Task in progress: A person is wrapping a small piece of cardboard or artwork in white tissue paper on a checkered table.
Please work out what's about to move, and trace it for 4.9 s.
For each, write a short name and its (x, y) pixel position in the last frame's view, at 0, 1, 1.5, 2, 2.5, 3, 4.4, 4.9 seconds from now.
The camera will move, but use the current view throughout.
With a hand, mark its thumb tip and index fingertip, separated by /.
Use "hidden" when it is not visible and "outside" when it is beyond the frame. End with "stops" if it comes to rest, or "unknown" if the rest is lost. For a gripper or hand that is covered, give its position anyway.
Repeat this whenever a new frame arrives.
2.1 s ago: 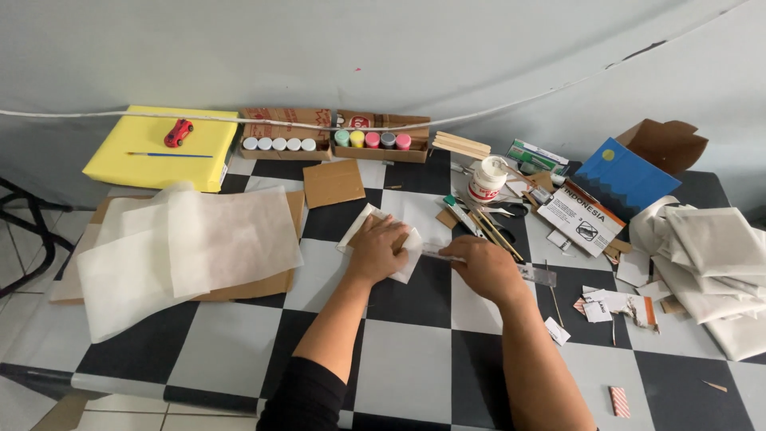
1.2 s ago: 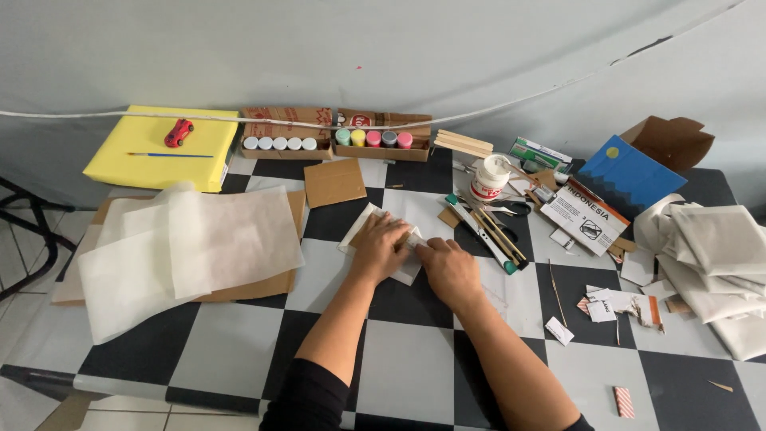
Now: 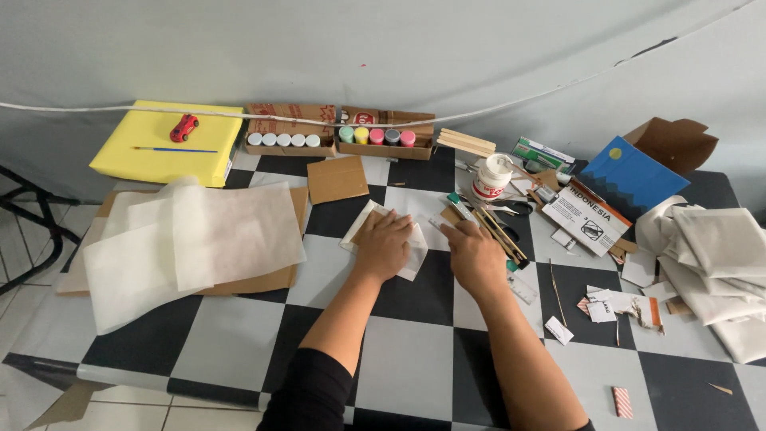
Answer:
clear plastic ruler: (481, 259) (481, 268) (502, 272) (468, 284) (460, 275) (459, 276) (447, 277) (447, 282)
left hand: (406, 242)/(415, 227) (408, 241)/(417, 225) (389, 229)/(394, 212) (408, 261)/(388, 221) (403, 260)/(392, 224) (406, 257)/(401, 230) stops
right hand: (454, 244)/(444, 234) (451, 259)/(432, 251) (465, 264)/(452, 257) (430, 286)/(416, 282) (425, 278)/(413, 277) (421, 282)/(410, 280) (447, 288)/(437, 264) (450, 294)/(439, 280)

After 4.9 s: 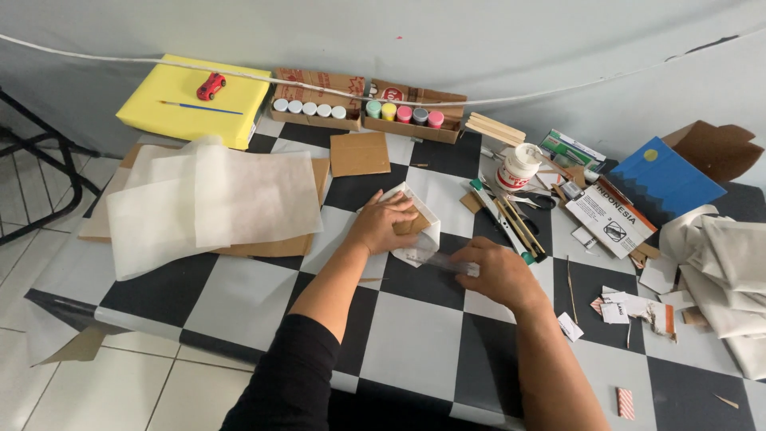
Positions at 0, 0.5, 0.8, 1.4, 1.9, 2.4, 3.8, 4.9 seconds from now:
clear plastic ruler: (461, 266) (454, 257) (450, 247) (448, 248) (454, 260) (454, 254) (486, 261) (485, 267)
right hand: (463, 278)/(453, 263) (450, 265)/(442, 257) (443, 255)/(436, 252) (440, 255)/(430, 251) (442, 268)/(432, 262) (448, 261)/(435, 258) (469, 266)/(449, 254) (447, 261)/(430, 254)

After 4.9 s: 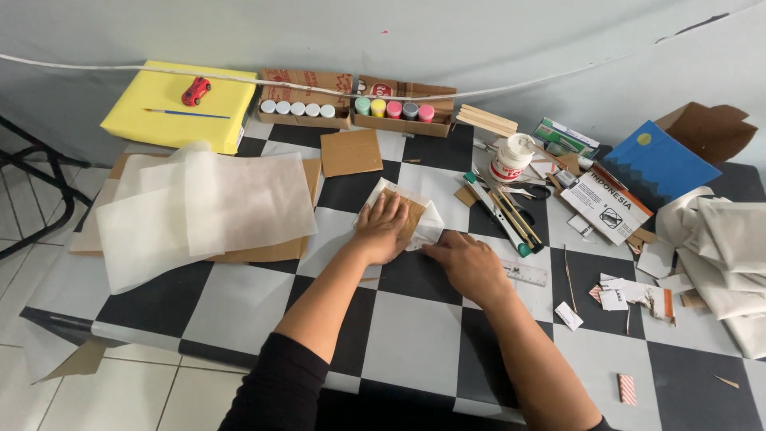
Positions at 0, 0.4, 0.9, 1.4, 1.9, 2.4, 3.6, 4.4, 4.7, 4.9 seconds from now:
clear plastic ruler: (481, 262) (503, 261) (488, 224) (492, 225) (510, 237) (481, 231) (486, 222) (479, 240) (479, 254) (479, 246)
left hand: (408, 240)/(405, 207) (410, 240)/(405, 208) (417, 217)/(423, 199) (419, 218)/(426, 201) (416, 217)/(423, 198) (417, 217)/(422, 198) (415, 219)/(423, 199) (411, 245)/(419, 201) stops
right hand: (443, 258)/(426, 252) (468, 260)/(446, 257) (452, 219)/(440, 206) (456, 226)/(446, 220) (470, 229)/(458, 221) (447, 223)/(436, 210) (451, 221)/(446, 213) (442, 246)/(427, 248) (439, 253)/(425, 253) (441, 248)/(427, 249)

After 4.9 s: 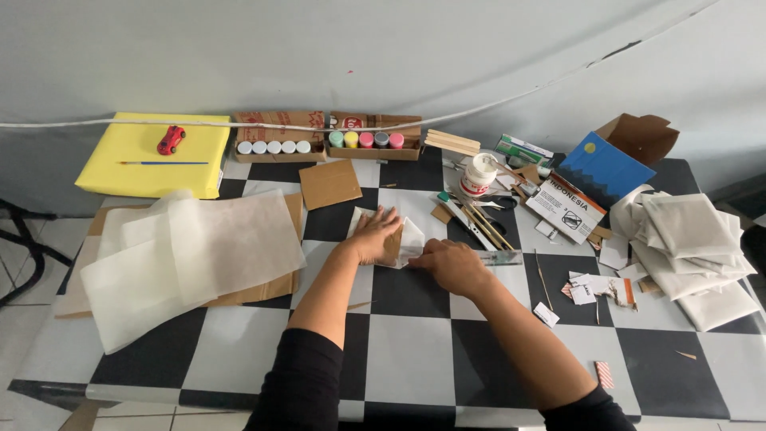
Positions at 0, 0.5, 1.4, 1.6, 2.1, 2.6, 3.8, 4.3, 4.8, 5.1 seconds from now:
clear plastic ruler: (462, 259) (486, 255) (489, 267) (489, 267) (489, 267) (492, 269) (443, 251) (459, 255) (441, 244) (432, 239)
left hand: (397, 267)/(400, 219) (395, 266)/(400, 219) (359, 262)/(364, 263) (371, 267)/(370, 264) (363, 255)/(364, 247) (382, 237)/(378, 231) (385, 246)/(373, 226) stops
right hand: (428, 263)/(415, 265) (456, 266)/(439, 262) (415, 259)/(404, 249) (410, 257)/(404, 251) (406, 256)/(403, 251) (467, 269)/(469, 252) (423, 262)/(410, 257) (433, 269)/(422, 265) (415, 263)/(404, 261) (416, 257)/(403, 256)

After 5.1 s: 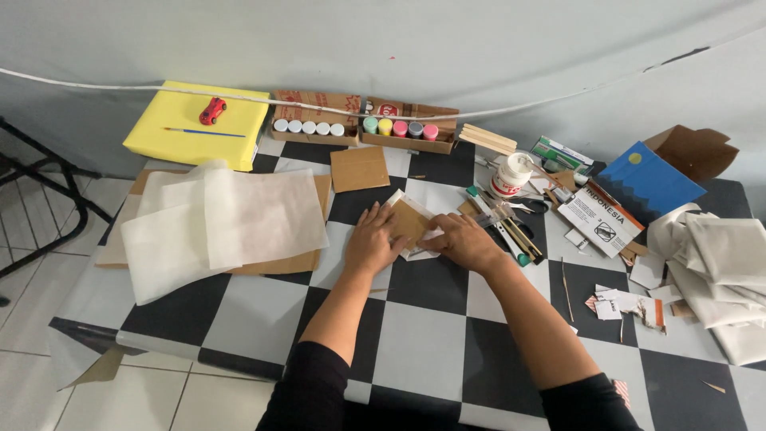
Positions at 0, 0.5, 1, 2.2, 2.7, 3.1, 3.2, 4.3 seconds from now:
clear plastic ruler: (455, 233) (480, 248) (461, 240) (464, 249) (457, 238) (485, 240) (482, 249) (477, 249)
left hand: (406, 240)/(396, 216) (415, 242)/(397, 215) (404, 239)/(397, 215) (407, 238)/(398, 216) (405, 242)/(399, 218) (409, 240)/(400, 218) (410, 239)/(401, 217) (402, 273)/(402, 267)
right hand: (435, 250)/(423, 248) (450, 264)/(444, 256) (437, 257)/(428, 253) (437, 261)/(433, 257) (430, 253)/(427, 248) (460, 257)/(453, 251) (453, 264)/(445, 259) (437, 263)/(438, 259)

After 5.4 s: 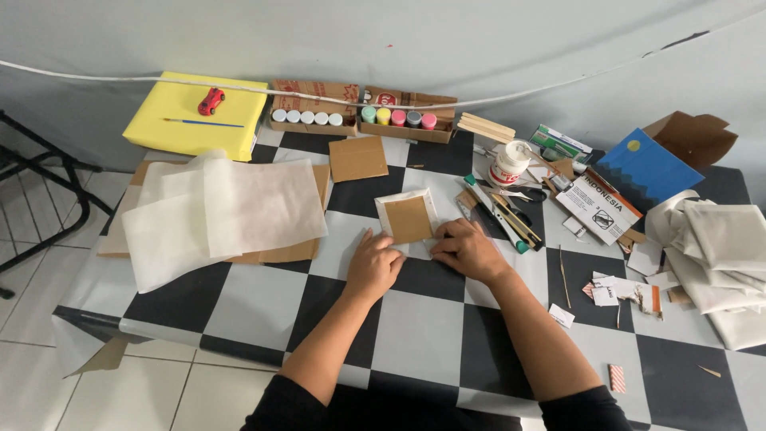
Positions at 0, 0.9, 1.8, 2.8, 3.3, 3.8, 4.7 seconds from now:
left hand: (402, 257)/(399, 257) (399, 251)/(395, 255) (396, 252)/(401, 253) (399, 242)/(396, 249) (402, 241)/(397, 240) (393, 238)/(395, 224) (423, 247)/(409, 241)
right hand: (433, 257)/(436, 254) (427, 242)/(435, 241) (432, 242)/(430, 242) (425, 236)/(429, 234) (427, 232)/(430, 231) (424, 231)/(437, 218) (420, 225)/(433, 223)

